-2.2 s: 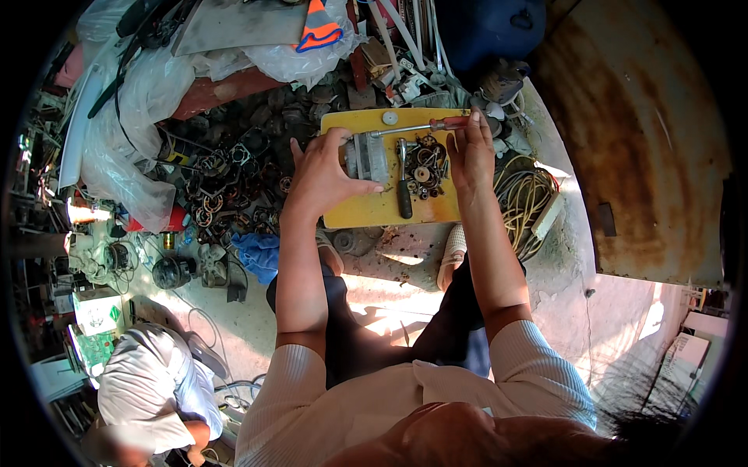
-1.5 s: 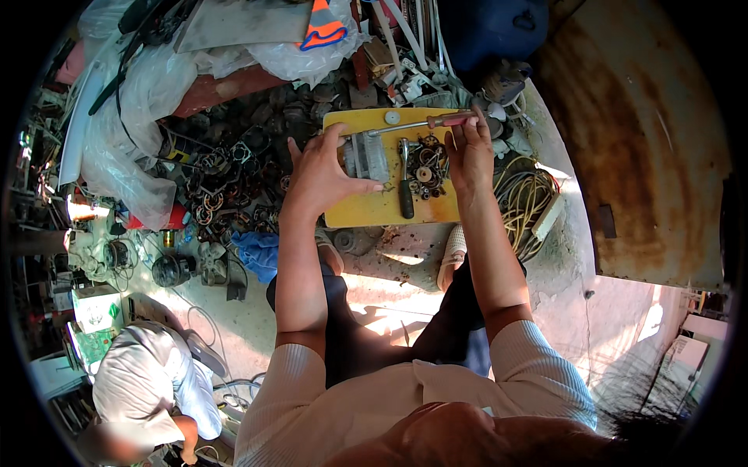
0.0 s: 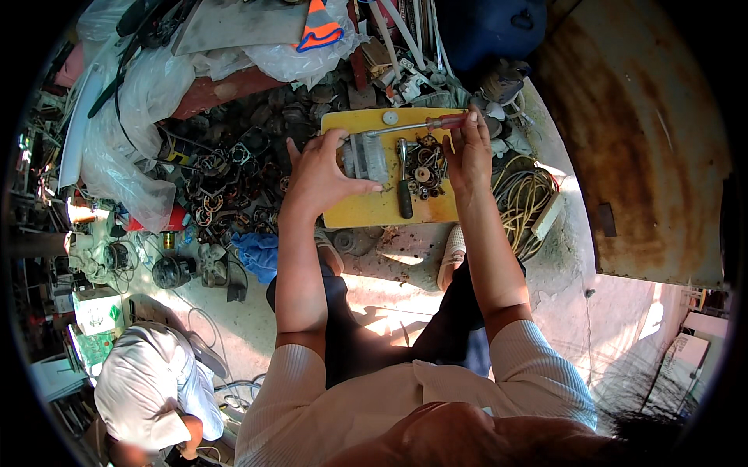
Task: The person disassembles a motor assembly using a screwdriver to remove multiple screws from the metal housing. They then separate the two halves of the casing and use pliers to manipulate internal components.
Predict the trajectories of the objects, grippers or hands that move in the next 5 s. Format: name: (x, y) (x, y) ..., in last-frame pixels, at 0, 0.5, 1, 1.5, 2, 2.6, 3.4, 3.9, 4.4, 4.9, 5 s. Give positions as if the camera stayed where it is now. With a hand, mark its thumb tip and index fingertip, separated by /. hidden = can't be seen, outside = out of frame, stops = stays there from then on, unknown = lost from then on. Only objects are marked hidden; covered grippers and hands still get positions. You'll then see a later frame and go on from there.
red-handled screwdriver: (429, 124) (429, 124) (429, 123) (430, 124) (430, 122) (475, 110) (448, 156) (452, 173) stops
right hand: (474, 116)/(471, 108) (472, 115)/(470, 108) (470, 115)/(466, 109) (471, 115)/(468, 108) (474, 115)/(470, 108) (493, 111)/(499, 108) (456, 197)/(445, 185) (377, 171)/(387, 136) (371, 170)/(381, 136) stops

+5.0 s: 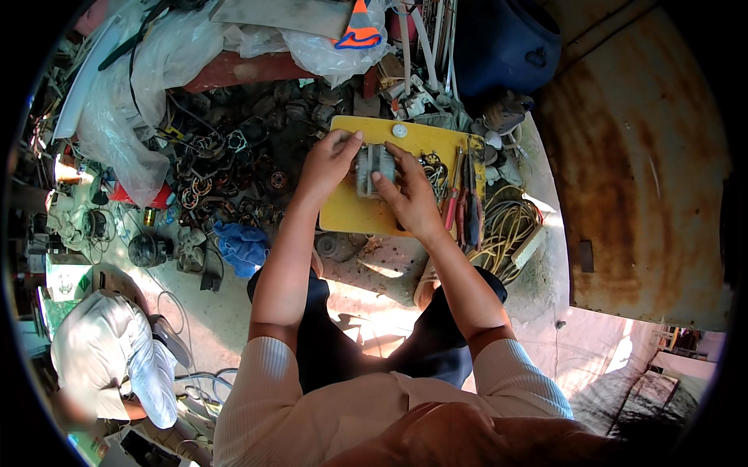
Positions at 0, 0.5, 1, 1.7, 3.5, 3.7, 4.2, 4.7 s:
motor housing half with rotor: (362, 170) (363, 171) (364, 170) (365, 171) (367, 170) (368, 171) (368, 171) (378, 168)
left hand: (360, 137)/(357, 142) (362, 136)/(362, 142) (364, 136)/(362, 141) (366, 137)/(365, 142) (368, 140)/(366, 142) (369, 141)/(367, 142) (356, 133)/(357, 138) (381, 163)/(375, 158)
right hand: (376, 178)/(388, 148) (379, 177)/(391, 147) (380, 176)/(392, 146) (380, 176)/(393, 147) (383, 176)/(396, 146) (383, 176)/(397, 147) (382, 176)/(396, 148) (394, 156)/(400, 144)

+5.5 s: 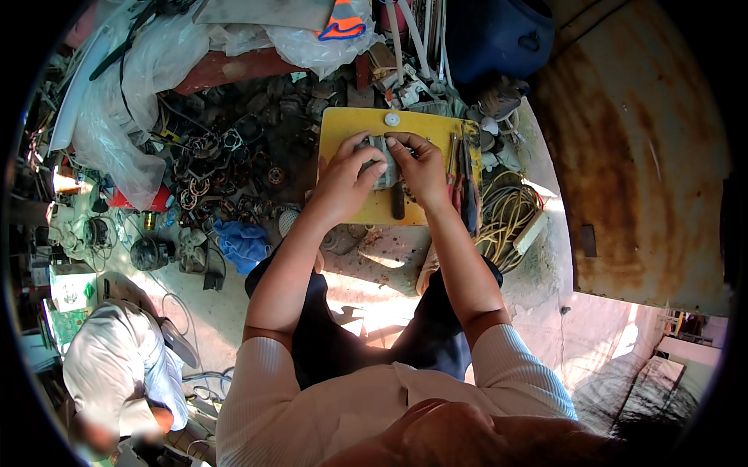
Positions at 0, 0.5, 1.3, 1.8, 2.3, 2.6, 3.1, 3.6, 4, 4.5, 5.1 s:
square metal motor end cover: (388, 165) (388, 168) (387, 167) (381, 168) (381, 170) (378, 169) (377, 166) (398, 150) (398, 145) (403, 157) (405, 160)
left hand: (384, 167)/(379, 160) (379, 169)/(377, 161) (386, 165)/(383, 158) (377, 155)/(374, 149) (374, 147)/(378, 149) (370, 149)/(375, 150) (367, 145)/(374, 140) (381, 165)/(373, 136) (387, 160)/(380, 135) (391, 179)/(378, 135) (389, 181)/(378, 135)
right hand: (389, 142)/(387, 139) (386, 143)/(385, 143) (405, 137)/(402, 142) (398, 151)/(401, 141) (400, 151)/(401, 141) (404, 165)/(414, 131) (366, 193)/(375, 134) (379, 183)/(392, 128) (384, 176)/(385, 132) (387, 190)/(393, 136) (390, 194)/(396, 139)

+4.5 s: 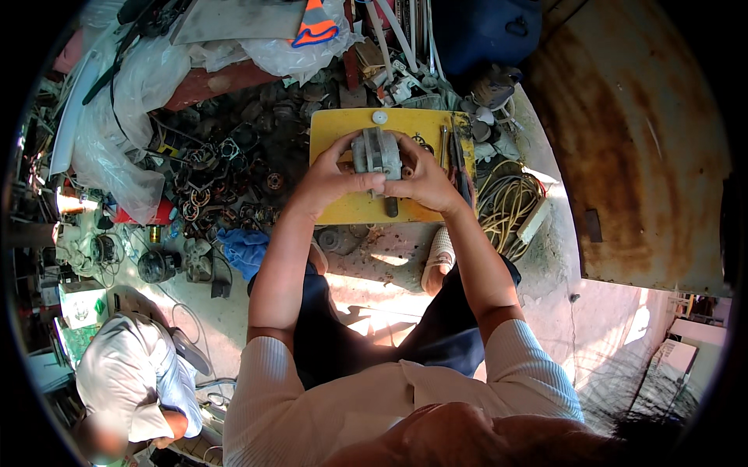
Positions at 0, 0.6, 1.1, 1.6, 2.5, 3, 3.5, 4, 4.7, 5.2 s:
motor housing half with rotor: (360, 154) (360, 155) (358, 154) (334, 148) (343, 140) stops
stator with copper windings: (373, 151) (375, 153) (374, 150) (396, 145) (418, 128) (391, 142) (376, 150) (367, 143) (340, 135) (288, 148)
square metal motor end cover: (390, 154) (393, 157) (391, 155) (416, 145) (423, 154) (413, 148) (392, 153) (391, 145) (418, 129) (459, 114)
left hand: (380, 178)/(365, 134) (377, 180)/(366, 135) (374, 178)/(363, 132) (345, 158)/(337, 122) (352, 162)/(325, 119) (372, 142)/(355, 119) (383, 178)/(373, 134) (378, 173)/(358, 125) (358, 157)/(318, 111) (248, 147)/(288, 123)
right hand: (376, 189)/(380, 134) (379, 193)/(383, 137) (376, 189)/(382, 135) (400, 167)/(401, 124) (449, 121)/(405, 120) (406, 147)/(388, 130) (378, 189)/(380, 131) (379, 184)/(392, 121) (408, 153)/(444, 100) (486, 113)/(449, 102)

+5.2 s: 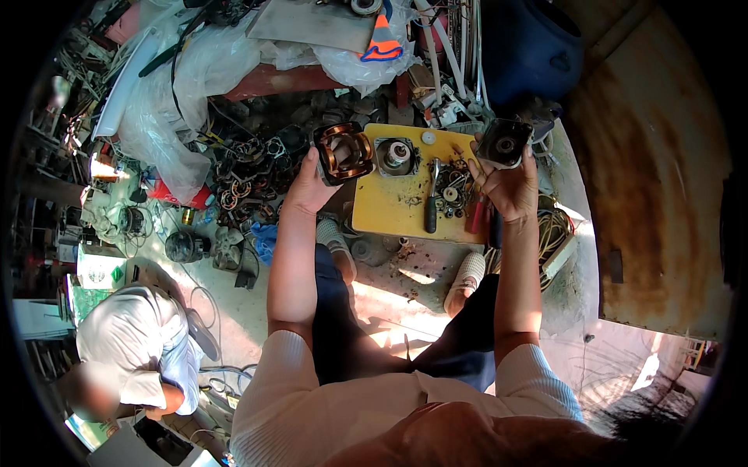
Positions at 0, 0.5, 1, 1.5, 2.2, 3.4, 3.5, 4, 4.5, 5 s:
square metal motor end cover: (504, 144) (512, 142) (519, 143) (525, 144) (527, 145) (544, 156) (534, 159) (449, 168) (397, 196) (373, 166)
left hand: (307, 146)/(344, 130) (291, 141)/(348, 130) (287, 144)/(348, 130) (292, 259)/(297, 266) (274, 231)/(283, 236) (452, 146)/(457, 142) (451, 178)/(456, 170) (398, 160)/(413, 155) (373, 166)/(413, 170) (342, 155)/(382, 148)
right hand: (528, 145)/(495, 130) (543, 145)/(499, 128) (548, 147)/(505, 127) (553, 151)/(518, 129) (553, 151)/(516, 131) (571, 164)/(539, 139) (563, 164)/(528, 140) (482, 159)/(447, 149) (459, 159)/(450, 168) (525, 161)/(524, 162)

